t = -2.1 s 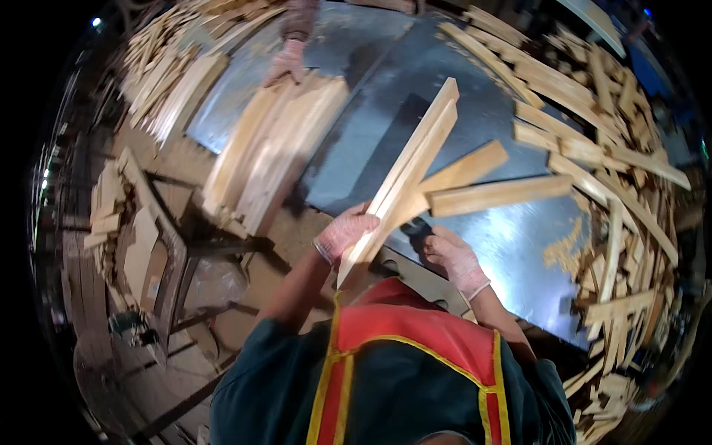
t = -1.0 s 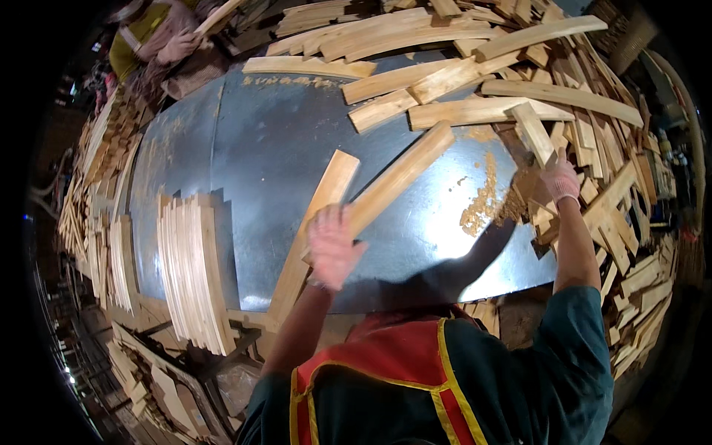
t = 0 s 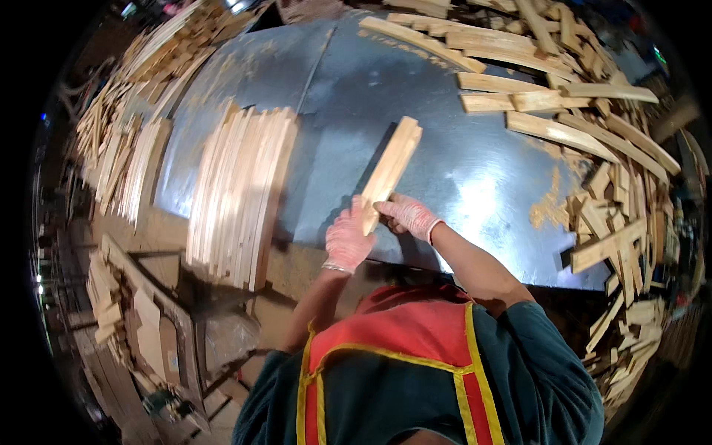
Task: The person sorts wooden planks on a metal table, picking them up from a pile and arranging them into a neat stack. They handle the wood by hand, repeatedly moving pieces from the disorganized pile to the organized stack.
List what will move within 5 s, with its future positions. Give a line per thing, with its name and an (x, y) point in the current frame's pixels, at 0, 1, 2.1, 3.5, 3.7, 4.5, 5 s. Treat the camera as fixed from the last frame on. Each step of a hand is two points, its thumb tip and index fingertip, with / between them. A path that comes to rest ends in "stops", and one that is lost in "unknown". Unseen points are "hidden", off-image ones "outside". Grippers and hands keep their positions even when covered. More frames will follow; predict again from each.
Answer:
tan wooden plank: hidden (626, 244) (470, 196) (488, 153) (471, 163) (361, 172) (429, 150)
wide wooden plank: (610, 245) (610, 245) (480, 217) hidden hidden hidden hidden
pale wooden plank: (562, 133) (562, 133) (562, 133) (551, 131) (515, 179) (328, 169) hidden
left hand: (368, 234)/(353, 203) (493, 248)/(505, 213) (424, 204)/(421, 190) (423, 233)/(400, 209) (409, 228)/(405, 218) (325, 213)/(304, 192) (510, 248)/(525, 219)
right hand: (377, 205)/(376, 205) (554, 260)/(565, 246) (480, 195)/(480, 188) (567, 134)/(562, 138) (518, 192)/(523, 185) (540, 240)/(536, 238) (621, 238)/(629, 244)

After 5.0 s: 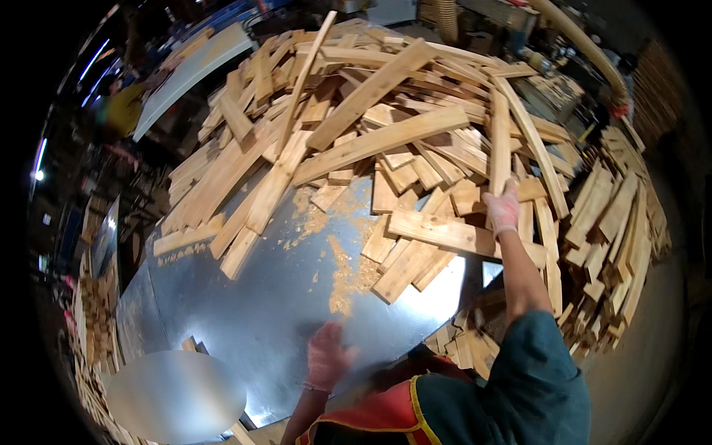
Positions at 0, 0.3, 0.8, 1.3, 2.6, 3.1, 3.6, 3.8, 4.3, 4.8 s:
tan wooden plank: (202, 374) (199, 358) (199, 358) (190, 429) (210, 388) hidden hidden hidden hidden hidden
knotted wooden plank: (501, 150) (383, 241) (233, 387) (221, 412) (224, 377) hidden hidden hidden hidden hidden
wide knotted plank: (465, 237) (465, 237) (379, 285) (263, 363) (235, 373) (217, 390) stops
long wide plank: (384, 141) (384, 141) (384, 141) (384, 141) (384, 141) (384, 141) (380, 150) (387, 175) (357, 193) (290, 332)
tan wooden plank: hidden hidden hidden hidden hidden hidden hidden hidden (396, 221) (261, 369)
left hand: (352, 350)/(339, 319) (391, 315)/(378, 288) (265, 393)/(253, 388) (254, 428)/(236, 425) (247, 396)/(225, 390) (299, 296)/(281, 279) (389, 158)/(390, 159) (382, 169)/(383, 163) (330, 213)/(334, 207) (275, 363)/(285, 355)
right hand: (484, 196)/(505, 183) (420, 310)/(426, 266) (391, 300)/(386, 269) (248, 343)/(251, 344) (306, 369)/(305, 354) (469, 145)/(476, 138) (465, 140)/(468, 139) (458, 151)/(457, 151) (403, 187)/(406, 175) (310, 318)/(322, 272)

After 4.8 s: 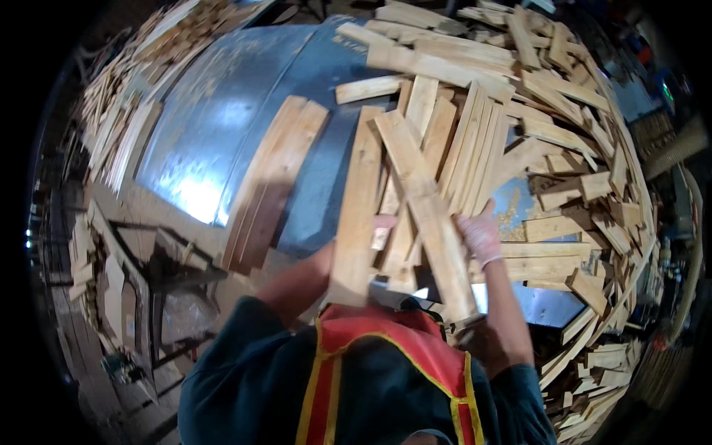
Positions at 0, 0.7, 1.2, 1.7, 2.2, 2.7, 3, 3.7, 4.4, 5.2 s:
long wide plank: (425, 209) (433, 202) (433, 202) (433, 202) (433, 202) (433, 202) (433, 202) (451, 231) (237, 147) (281, 99)
tan wooden plank: (356, 206) (336, 207) (248, 164) (237, 190) hidden hidden hidden hidden hidden hidden
bunch of narrow planks: (476, 156) (471, 125) (334, 195) (268, 181) hidden hidden hidden hidden hidden hidden
stack of aligned planks: hidden hidden hidden hidden (291, 193) (225, 162) (204, 169) (193, 168) stops
tan wooden plank: hidden hidden hidden hidden hidden (341, 280) (341, 280) (465, 319) (251, 207) (205, 102)
left hand: (381, 216)/(390, 218) (331, 234)/(333, 226) (244, 219)/(244, 204) (266, 213)/(261, 191) (277, 208)/(270, 193) (207, 177)/(215, 173) (194, 182)/(187, 163) (371, 184)/(408, 146) (230, 218)/(235, 214) (227, 200)/(243, 179)
right hand: (454, 218)/(489, 201) (484, 197)/(505, 146) (322, 222)/(344, 202) (305, 202)/(329, 185) (294, 213)/(326, 197) (212, 189)/(244, 179) (203, 193)/(220, 181) (460, 310)/(459, 308) (299, 236)/(308, 229) (244, 194)/(247, 181)

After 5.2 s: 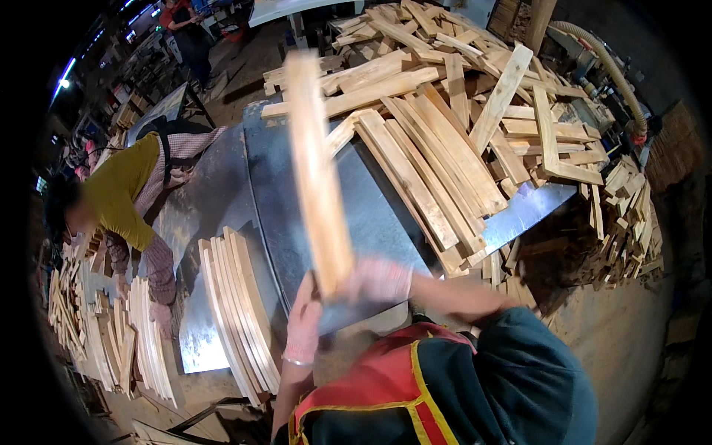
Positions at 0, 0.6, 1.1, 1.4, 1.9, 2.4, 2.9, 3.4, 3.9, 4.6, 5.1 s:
stack of aligned planks: (239, 317) (239, 317) (239, 317) (239, 317) (249, 310) (256, 312) stops
pair of wooden planks: (408, 184) (409, 187) (345, 233) (282, 296) (259, 295) hidden hidden hidden hidden hidden hidden
bunch of wide planks: (458, 154) (456, 155) (381, 210) (317, 267) (272, 282) (276, 301) (276, 301) (276, 301) (276, 301) hidden hidden
tan wooden plank: hidden hidden (401, 169) (401, 169) (401, 169) (370, 181) (378, 226) (355, 259) (313, 285) hidden hidden
bunch of tan planks: hidden hidden (429, 193) (429, 193) (429, 193) (419, 196) (406, 216) (368, 253) (314, 281) (273, 295) (280, 290)
pale knotted plank: (501, 98) (501, 98) (501, 98) (501, 98) (501, 98) (501, 98) (501, 98) (501, 98) (501, 98) (382, 201) (310, 266)
long wooden plank: hidden hidden hidden hidden hidden (437, 112) (437, 112) (437, 112) (437, 112) (437, 112) (310, 167)
left hand: (320, 302)/(314, 277) (427, 216)/(411, 217) (360, 271)/(354, 271) (307, 331)/(298, 332) (299, 332)/(263, 324) (380, 246)/(350, 233) (381, 255)/(380, 241) (357, 293)/(374, 290) (319, 334)/(310, 328) (299, 347)/(272, 330) (333, 353)/(320, 336)
right hand: (345, 278)/(333, 268) (469, 177)/(472, 171) (403, 257)/(406, 232) (338, 311)/(340, 289) (309, 327)/(303, 316) (416, 217)/(433, 193) (403, 236)/(399, 213) (379, 255)/(370, 253) (310, 308)/(318, 287) (399, 198)/(373, 180) (340, 175)/(313, 153)

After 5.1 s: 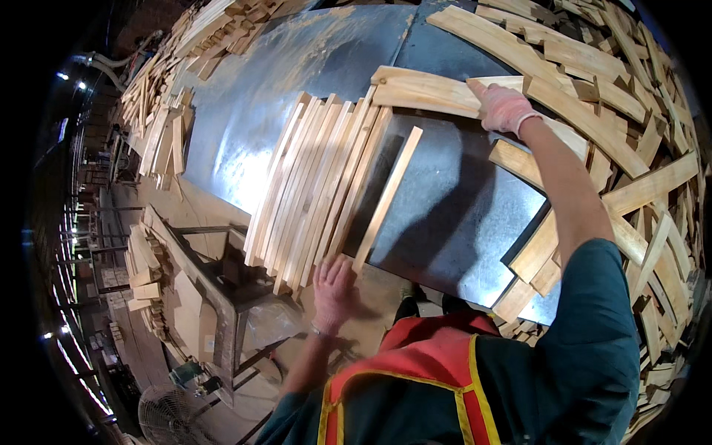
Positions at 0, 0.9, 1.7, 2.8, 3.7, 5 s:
long wooden plank: (462, 98) (397, 218) hidden hidden hidden hidden
yellowish wooden plank: hidden (579, 201) (492, 223) (376, 205) hidden hidden
wide wooden plank: (645, 187) (645, 187) (640, 183) (396, 205) (396, 205) hidden
tan wooden plank: hidden (588, 218) (588, 218) (557, 232) (453, 236) hidden
pale wooden plank: (652, 256) (652, 256) (652, 256) (652, 256) (620, 279) hidden
left hand: (348, 279)/(349, 258) (359, 255)/(345, 217) (472, 263)/(475, 252) (450, 288)/(444, 246) (444, 263)/(452, 239) (591, 242)/(597, 205)
right hand: (489, 126)/(476, 83) (591, 205)/(597, 182) (616, 193)/(619, 185) (520, 276)/(547, 254) (613, 274)/(618, 268) (600, 390)/(612, 391)

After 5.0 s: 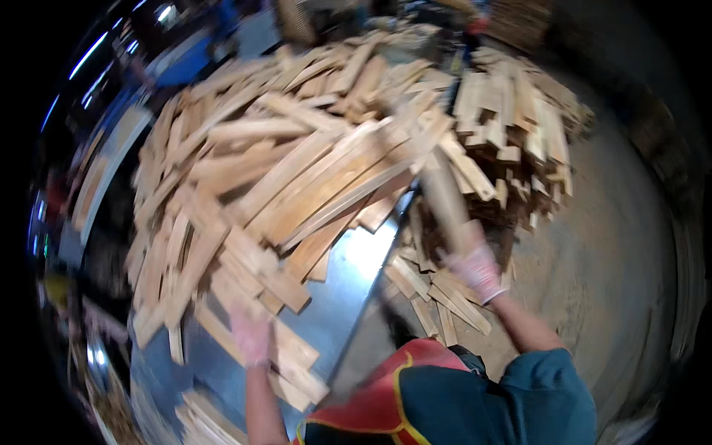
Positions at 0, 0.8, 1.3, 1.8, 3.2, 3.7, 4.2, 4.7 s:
stack of aligned planks: (209, 423) (209, 423) (209, 423) (209, 423) outside stops
tan wooden plank: (439, 189) (289, 355) (246, 423) (254, 436) hidden hidden hidden hidden
tan wooden plank: hidden (330, 209) (295, 290) (248, 401) hidden hidden hidden hidden
pale wooden plank: hidden hidden hidden hidden hidden (181, 407) (160, 149) (141, 226)
long wooden plank: hidden (217, 245) (217, 245) (217, 245) (217, 245) (217, 245) (217, 245) (245, 288)
left hand: (266, 308)/(240, 296) (318, 395)/(311, 370) outside (291, 427)/(272, 428) (252, 444)/outside (165, 404)/(162, 398) outside (253, 354)/(239, 344)
right hand: (447, 258)/(459, 225) (350, 191)/(323, 173) (297, 289)/(288, 280) (251, 407)/(244, 392) (184, 411)/(174, 392) outside/(224, 421) (200, 150)/(197, 170) (279, 371)/(267, 332)

